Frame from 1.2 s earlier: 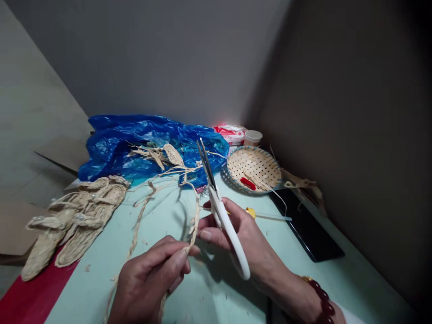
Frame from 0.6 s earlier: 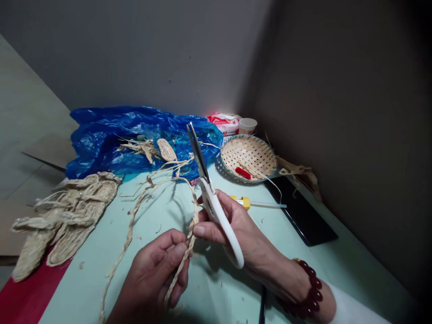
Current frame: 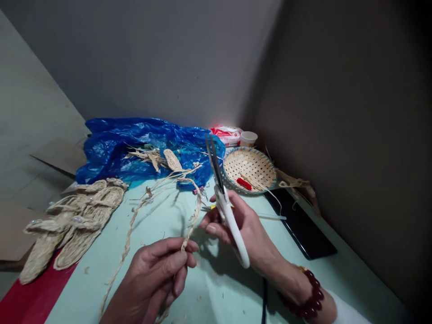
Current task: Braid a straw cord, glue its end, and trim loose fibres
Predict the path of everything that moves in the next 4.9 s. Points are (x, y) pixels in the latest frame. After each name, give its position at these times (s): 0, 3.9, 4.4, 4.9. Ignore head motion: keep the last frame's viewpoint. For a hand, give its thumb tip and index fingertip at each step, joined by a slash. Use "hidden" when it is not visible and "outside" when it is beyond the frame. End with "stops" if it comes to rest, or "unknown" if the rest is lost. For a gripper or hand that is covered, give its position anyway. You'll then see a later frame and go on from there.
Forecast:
white-handled scissors: (222, 198) (215, 232) (216, 224) (214, 224)
braided straw cord: (186, 241) hidden hidden (162, 223)
right hand: (207, 226)/(213, 204) (254, 236)/(222, 217) (241, 220)/(224, 208) (240, 220)/(225, 211)

